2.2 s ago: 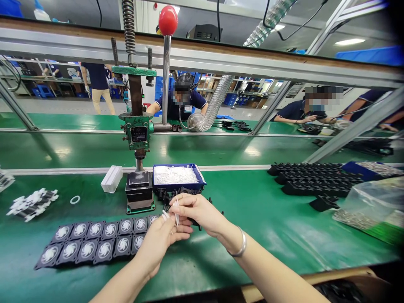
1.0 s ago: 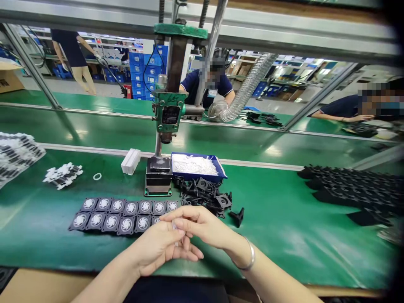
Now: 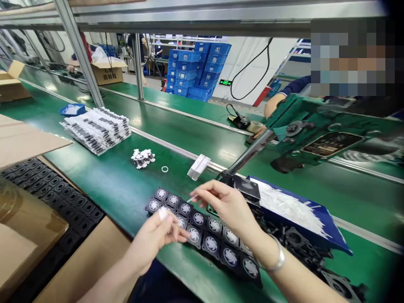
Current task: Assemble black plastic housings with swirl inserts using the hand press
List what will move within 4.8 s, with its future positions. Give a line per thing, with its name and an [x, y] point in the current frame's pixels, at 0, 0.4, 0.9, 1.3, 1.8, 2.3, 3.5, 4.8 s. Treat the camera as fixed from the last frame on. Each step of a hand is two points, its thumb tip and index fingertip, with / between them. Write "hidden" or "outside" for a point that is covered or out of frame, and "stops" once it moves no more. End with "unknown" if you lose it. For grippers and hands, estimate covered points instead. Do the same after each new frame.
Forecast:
bunch of small white plastic pins: [164, 214] [125, 205] [131, 205] [162, 219] [160, 216] [150, 211] [171, 226] [191, 238]
small white plastic pin: hidden hidden hidden hidden [174, 216] [174, 193] hidden hidden
left hand: [176, 215]/[178, 222] [134, 199]/[136, 201] [140, 199]/[144, 200] [174, 218]/[178, 233] [170, 214]/[177, 222] [159, 209]/[166, 215] [182, 226]/[186, 239] [204, 240]/[205, 257]
right hand: [194, 191]/[193, 198] [161, 185]/[160, 189] [159, 182]/[166, 179] [163, 216]/[170, 222] [177, 201]/[182, 209] [176, 193]/[175, 195] [187, 204]/[189, 204] [201, 209]/[204, 212]

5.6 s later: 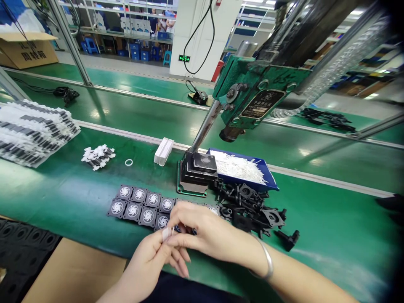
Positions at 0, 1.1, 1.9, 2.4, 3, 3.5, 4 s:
bunch of small white plastic pins: [167, 234] [177, 235] [188, 239] [195, 242] [195, 246] [199, 246] [205, 249]
small white plastic pin: hidden hidden hidden [231, 202] [203, 204] hidden hidden
left hand: [179, 234]/[185, 253] [188, 237]/[195, 248] unknown
right hand: [170, 232]/[173, 226] [183, 201]/[184, 202] unknown

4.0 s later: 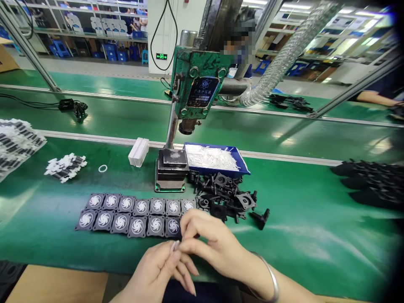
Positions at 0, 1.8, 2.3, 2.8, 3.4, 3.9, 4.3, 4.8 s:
bunch of small white plastic pins: [175, 247] hidden hidden [118, 257] [98, 261] [95, 255] [90, 250] [95, 250]

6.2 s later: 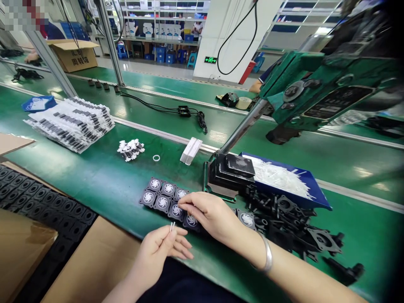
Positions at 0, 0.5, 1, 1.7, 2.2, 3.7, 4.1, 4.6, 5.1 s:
bunch of small white plastic pins: [172, 227] [176, 227] [183, 233] [195, 241] [196, 240] hidden hidden hidden hidden
left hand: [176, 227]/[185, 234] [177, 230]/[189, 235] [197, 243]/[206, 260] [201, 245]/[209, 253] [201, 245]/[210, 254] [217, 258]/[227, 270] [210, 259]/[221, 267] [194, 245]/[201, 233] [199, 247]/[206, 243]
right hand: [182, 204]/[179, 206] [173, 209]/[179, 213] [188, 240]/[199, 249] [196, 214]/[199, 217] [189, 221]/[201, 216] [213, 226]/[220, 225] [227, 210]/[227, 208] [288, 168]/[286, 172] [256, 168]/[255, 173]

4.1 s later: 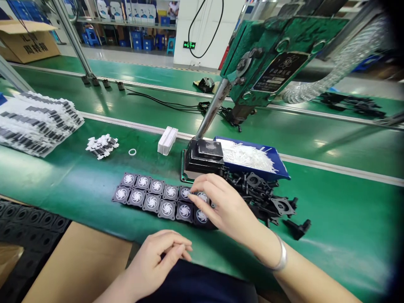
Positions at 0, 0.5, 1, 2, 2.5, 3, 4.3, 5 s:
left hand: [182, 245]/[193, 250] [166, 235]/[172, 222] [174, 235]/[181, 230] [196, 238]/[203, 232] [196, 239]/[202, 231] [195, 239]/[199, 234] [197, 242]/[201, 238] [166, 224]/[164, 207]
right hand: [194, 196]/[193, 195] [253, 148]/[252, 152] [227, 152]/[227, 156] [213, 210]/[211, 210] [239, 162]/[240, 167] [224, 154]/[225, 157] [225, 221]/[232, 211] [222, 216]/[230, 221]

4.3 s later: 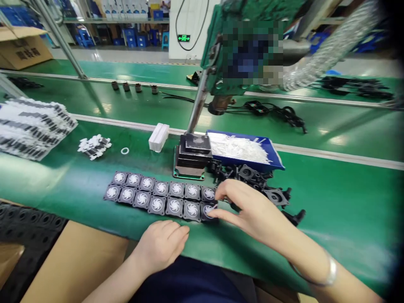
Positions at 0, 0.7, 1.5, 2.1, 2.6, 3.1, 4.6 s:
thin white plastic ring: [158, 204] [158, 204] [158, 204] [158, 204] [158, 204] [158, 204] [153, 217]
left hand: [184, 236]/[189, 231] [154, 219]/[151, 203] [156, 219]/[153, 201] [155, 215]/[156, 203] [156, 214]/[157, 206] [157, 214]/[157, 206] [141, 211]/[154, 217]
right hand: [208, 214]/[216, 203] [206, 209]/[214, 213] [202, 216]/[216, 209] [161, 207]/[154, 201] [160, 205]/[153, 203] [163, 206]/[161, 204] [168, 243]/[155, 235]

